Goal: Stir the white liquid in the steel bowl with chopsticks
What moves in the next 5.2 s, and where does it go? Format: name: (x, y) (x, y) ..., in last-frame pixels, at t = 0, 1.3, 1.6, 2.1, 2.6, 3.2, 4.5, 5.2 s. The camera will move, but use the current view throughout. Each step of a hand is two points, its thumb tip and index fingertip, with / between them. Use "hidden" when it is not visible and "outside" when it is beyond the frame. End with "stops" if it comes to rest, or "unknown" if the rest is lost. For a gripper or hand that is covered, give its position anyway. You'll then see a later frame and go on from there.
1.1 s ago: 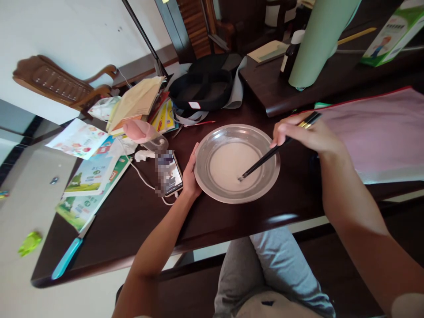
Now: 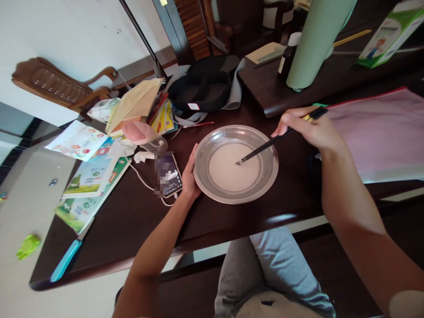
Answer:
pair of black chopsticks with gold bands: (282, 136) (278, 146) (282, 136) (286, 139) (274, 148) (267, 143) (275, 139) (264, 148)
right hand: (276, 118)/(279, 136) (269, 126)/(275, 145) (274, 117)/(279, 137) (276, 117)/(282, 139) (267, 130)/(273, 147) (263, 130)/(268, 143) (267, 123)/(274, 140) (260, 137)/(265, 148)

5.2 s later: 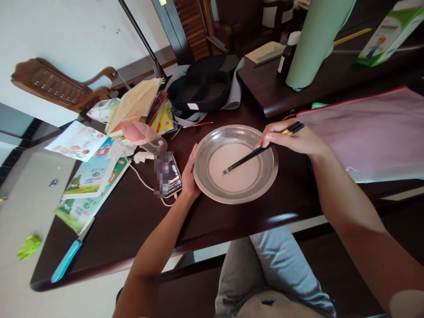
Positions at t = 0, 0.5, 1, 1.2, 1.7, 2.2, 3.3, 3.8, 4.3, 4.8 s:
pair of black chopsticks with gold bands: (264, 148) (267, 142) (281, 135) (268, 150) (265, 144) (278, 139) (266, 149) (262, 147) (265, 142) (275, 136)
right hand: (260, 137)/(266, 148) (262, 129)/(268, 142) (273, 118)/(278, 137) (263, 137)/(269, 150) (262, 132)/(266, 146) (270, 122)/(274, 140) (262, 135)/(267, 149) (260, 136)/(264, 147) (261, 130)/(266, 143) (268, 121)/(272, 138)

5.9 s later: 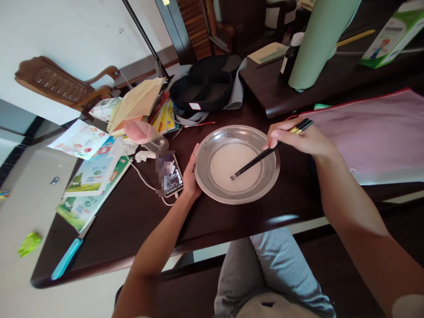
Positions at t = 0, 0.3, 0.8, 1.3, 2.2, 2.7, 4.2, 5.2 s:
pair of black chopsticks with gold bands: (272, 149) (286, 139) (279, 147) (269, 150) (264, 146) (272, 140) (274, 149) (265, 142)
right hand: (267, 133)/(271, 149) (276, 118)/(280, 139) (270, 129)/(276, 147) (264, 137)/(269, 150) (262, 136)/(266, 148) (264, 128)/(270, 142) (266, 132)/(273, 148) (262, 127)/(268, 142)

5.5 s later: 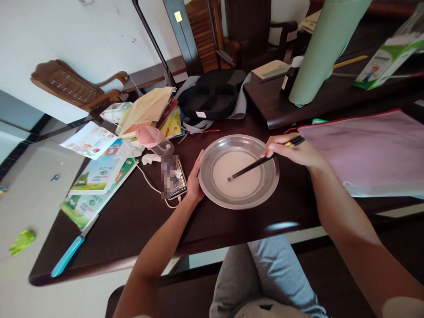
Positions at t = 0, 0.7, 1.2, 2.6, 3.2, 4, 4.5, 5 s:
pair of black chopsticks with gold bands: (266, 159) (282, 156) (269, 159) (287, 149) (267, 158) (267, 159) (269, 152) (284, 148)
right hand: (265, 146)/(270, 158) (275, 137)/(281, 154) (266, 146)/(272, 158) (277, 131)/(283, 149) (266, 147)/(270, 158) (265, 149)/(270, 159) (267, 144)/(270, 153) (275, 133)/(280, 148)

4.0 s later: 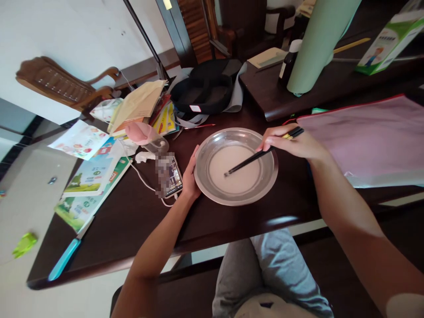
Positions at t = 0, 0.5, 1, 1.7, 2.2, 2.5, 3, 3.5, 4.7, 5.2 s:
pair of black chopsticks with gold bands: (264, 152) (266, 144) (282, 138) (264, 149) (277, 139) (266, 149) (276, 139) (281, 139) (276, 142) (265, 150)
shallow steel bowl: (237, 166) (236, 166) (237, 166) (236, 166) (237, 166) (236, 166) (236, 167) (230, 166) hidden (226, 165)
left hand: (197, 155)/(198, 144) (198, 154)/(199, 144) (198, 154)/(198, 143) (198, 155)/(198, 144) (197, 154)/(198, 144) (198, 155)/(203, 159) (197, 157)/(201, 156) (192, 158)/(195, 156) unknown
right hand: (262, 140)/(268, 152) (263, 135)/(268, 145) (273, 122)/(278, 140) (262, 138)/(267, 149) (272, 123)/(274, 139) (266, 136)/(270, 148) (272, 124)/(274, 140) (273, 118)/(276, 139) (270, 120)/(273, 141) (262, 134)/(266, 148)

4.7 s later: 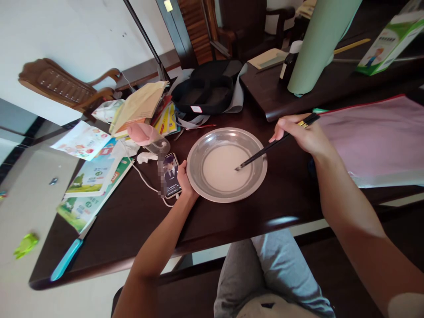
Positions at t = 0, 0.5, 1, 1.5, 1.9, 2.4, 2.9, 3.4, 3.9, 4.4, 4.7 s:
pair of black chopsticks with gold bands: (277, 142) (266, 150) (262, 147) (272, 140) (274, 139) (283, 138) (279, 145) (265, 150) (262, 147) (274, 139) (264, 145)
right hand: (271, 120)/(275, 141) (263, 134)/(267, 148) (260, 136)/(264, 147) (266, 126)/(269, 141) (268, 123)/(271, 138) (277, 118)/(279, 138) (272, 124)/(276, 144) (261, 137)/(267, 150) (259, 139)/(264, 148) (266, 126)/(271, 141) (261, 136)/(266, 146)

